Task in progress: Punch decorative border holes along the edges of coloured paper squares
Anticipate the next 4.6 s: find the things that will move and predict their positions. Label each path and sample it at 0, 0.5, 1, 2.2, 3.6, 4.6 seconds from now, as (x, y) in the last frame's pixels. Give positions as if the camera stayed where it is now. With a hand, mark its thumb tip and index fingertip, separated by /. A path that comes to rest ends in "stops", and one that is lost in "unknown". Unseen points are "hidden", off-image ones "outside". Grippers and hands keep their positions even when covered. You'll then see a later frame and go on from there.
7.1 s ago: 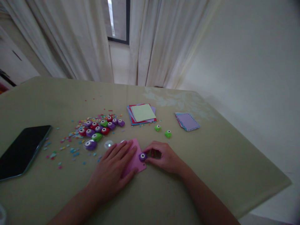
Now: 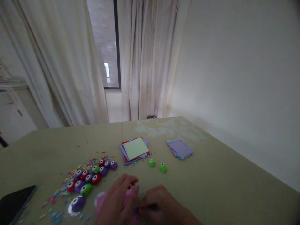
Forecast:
pink paper square: (123, 206) (124, 207) (125, 207) (124, 224) (122, 214) (123, 213)
purple craft punch: (137, 209) (142, 200) (151, 168) stops
red craft punch: (96, 179) (96, 179) (96, 179) (127, 181) (139, 195) (138, 195)
right hand: (140, 215)/(136, 219) (144, 202)/(142, 198) (137, 185)/(132, 183) (126, 185)/(126, 181) (140, 203)/(137, 194) (140, 201)/(135, 193)

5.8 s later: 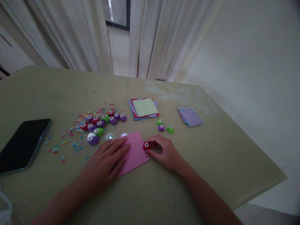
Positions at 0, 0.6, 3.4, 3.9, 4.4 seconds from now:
pink paper square: (132, 154) (131, 155) (127, 158) (128, 162) (131, 167)
red craft punch: (147, 146) (145, 147) hidden (154, 138) (165, 133)
left hand: (124, 158)/(132, 144) (122, 159)/(132, 148) (172, 140)/(178, 134) (131, 156)/(135, 142) (135, 169)/(139, 147)
right hand: (147, 151)/(145, 145) (146, 152)/(143, 146) (169, 140)/(168, 123) (153, 137)/(158, 139) (128, 128)/(126, 120)

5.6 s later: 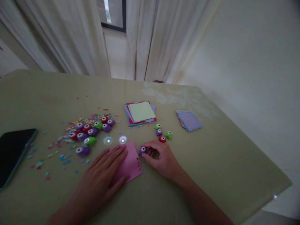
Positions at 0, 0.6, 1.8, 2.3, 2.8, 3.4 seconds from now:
purple craft punch: (143, 151) (142, 152) (142, 152) (140, 153) (138, 156) (139, 157)
right hand: (142, 155)/(139, 148) (141, 156)/(139, 149) (140, 157)/(139, 148) (139, 159)/(137, 149) (140, 160)/(137, 150) (143, 160)/(138, 154)

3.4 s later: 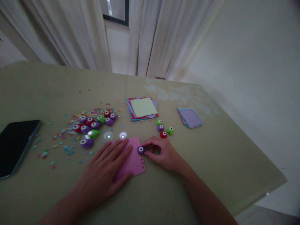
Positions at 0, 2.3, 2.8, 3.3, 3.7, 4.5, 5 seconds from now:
pink paper square: (129, 158) (121, 158) (126, 162) (130, 159) (129, 162) (127, 158) (127, 158)
purple craft punch: (141, 150) hidden (139, 149) (151, 140) (160, 134) stops
purple craft punch: (114, 116) (114, 116) (114, 116) (114, 116) (120, 119) (143, 145) (143, 145)
left hand: (129, 172)/(133, 147) (169, 141)/(172, 138) (134, 149)/(138, 136) (128, 169)/(131, 146) (126, 173)/(131, 150) (125, 169)/(128, 146) (124, 169)/(128, 146)

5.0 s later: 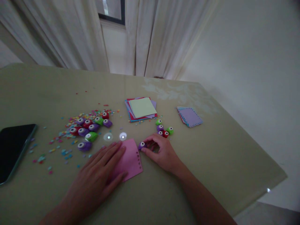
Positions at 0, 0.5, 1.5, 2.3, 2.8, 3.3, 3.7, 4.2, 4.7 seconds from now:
pink paper square: (127, 160) (127, 161) (128, 162) (130, 164) (119, 164) (119, 164) (126, 165) (125, 169) (127, 166)
purple craft punch: (142, 146) (139, 150) (137, 152) hidden hidden hidden hidden hidden (152, 131)
red craft punch: (105, 116) (105, 116) (105, 116) (105, 116) (105, 116) (105, 116) (105, 116) (114, 115) (144, 146)
left hand: (124, 171)/(127, 148) (124, 172)/(127, 147) (125, 175)/(128, 148) (138, 153)/(142, 134) (164, 136)/(166, 131) (141, 137)/(147, 128) (128, 163)/(130, 144) (129, 171)/(131, 149) (129, 168)/(129, 146)
right hand: (141, 149)/(142, 145) (139, 153)/(140, 147) (139, 154)/(136, 149) (135, 148)/(144, 150) unknown

